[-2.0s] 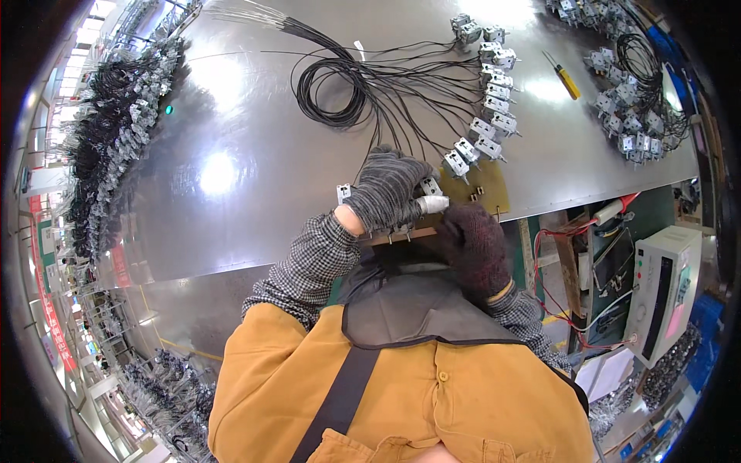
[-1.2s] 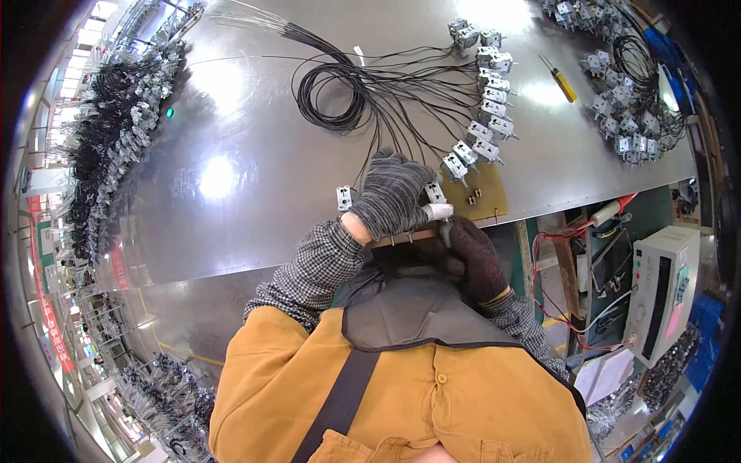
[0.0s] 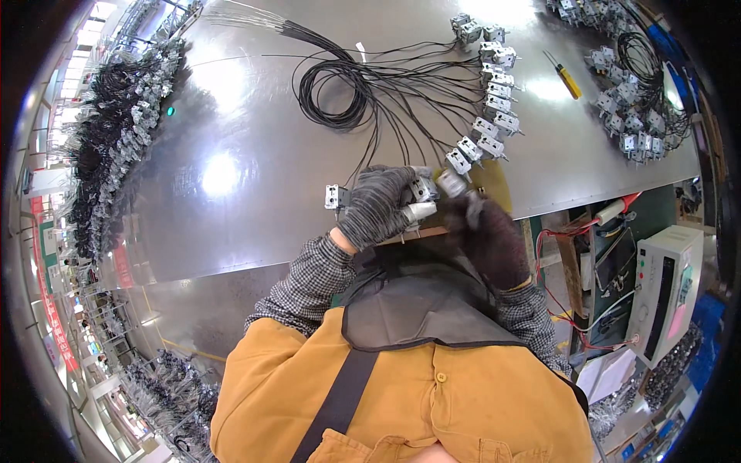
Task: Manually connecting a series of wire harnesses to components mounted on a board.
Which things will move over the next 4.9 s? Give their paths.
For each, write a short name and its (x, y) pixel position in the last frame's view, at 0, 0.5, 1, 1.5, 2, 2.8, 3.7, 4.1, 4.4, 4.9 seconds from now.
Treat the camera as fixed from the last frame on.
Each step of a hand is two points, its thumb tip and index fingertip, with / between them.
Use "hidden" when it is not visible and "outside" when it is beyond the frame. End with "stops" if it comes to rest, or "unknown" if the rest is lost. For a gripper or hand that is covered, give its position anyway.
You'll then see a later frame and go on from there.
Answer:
metal thermostat switch: (452, 183) (466, 167) stops
metal thermostat switch: (424, 189) (429, 193) (434, 190) (441, 191) (446, 180) (442, 164) stops
left hand: (429, 210)/(426, 176) (436, 210)/(432, 180) (444, 211)/(437, 180) (452, 211)/(434, 180) (455, 206)/(443, 171) (438, 211)/(430, 175) (444, 206)/(429, 180) (443, 213)/(427, 187) (448, 212)/(428, 184) (449, 206)/(428, 179)
right hand: (471, 217)/(458, 213) (455, 230)/(458, 217) (447, 234)/(436, 231) (449, 230)/(456, 217) (483, 206)/(466, 225) (470, 203)/(465, 196) (449, 229)/(455, 212) (452, 234)/(445, 225) (452, 232)/(448, 225) (451, 231)/(458, 217)

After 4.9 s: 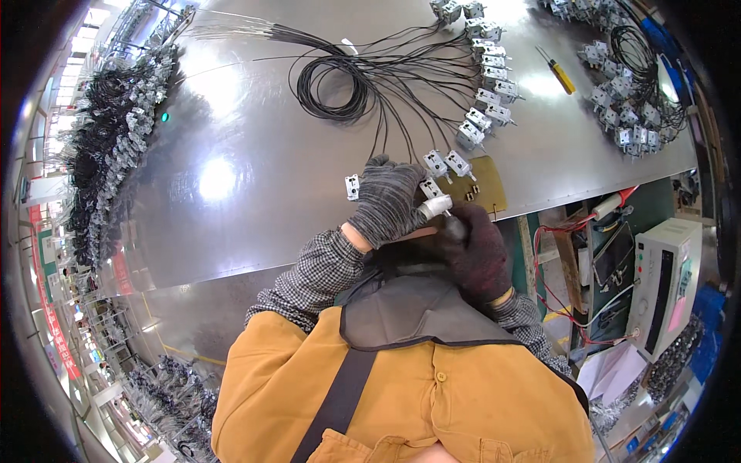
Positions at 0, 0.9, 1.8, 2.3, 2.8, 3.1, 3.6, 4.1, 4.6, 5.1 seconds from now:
metal thermostat switch: (430, 189) (456, 167) (474, 164) stops
metal thermostat switch: hidden (420, 195) (429, 192) (433, 189) (436, 186) (441, 181) (464, 176) stops
metal thermostat switch: hidden hidden hidden hidden (412, 191) (416, 183) (430, 188) (433, 193) (434, 191) (447, 181)
left hand: (445, 204)/(423, 178) (427, 211)/(423, 180) (436, 208)/(427, 178) (442, 208)/(426, 178) (430, 206)/(422, 168) (425, 201)/(423, 168) (436, 203)/(433, 175) (439, 211)/(439, 177) (443, 208)/(436, 175) (449, 206)/(439, 157)
right hand: (447, 230)/(454, 215) (471, 199)/(464, 190) (439, 233)/(449, 217) (441, 235)/(444, 226) (471, 215)/(450, 227) (475, 205)/(455, 206) (447, 228)/(453, 213) (445, 229)/(449, 217) (451, 229)/(444, 226) (471, 213)/(457, 217)

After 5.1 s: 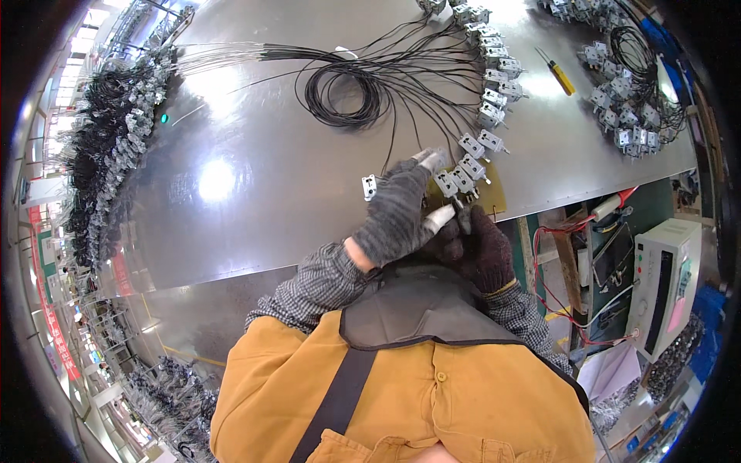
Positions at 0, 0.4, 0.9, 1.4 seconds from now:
metal thermostat switch: (446, 183) (452, 176) (471, 177) (471, 177)
metal thermostat switch: (369, 188) (409, 188) (420, 183) (428, 193)
left hand: (448, 209)/(438, 160) (417, 204)/(415, 172) (427, 200)/(423, 171) (434, 209)/(433, 180)
right hand: (469, 215)/(456, 219) (465, 210)/(456, 201) (440, 230)/(445, 211) (443, 236)/(438, 231)

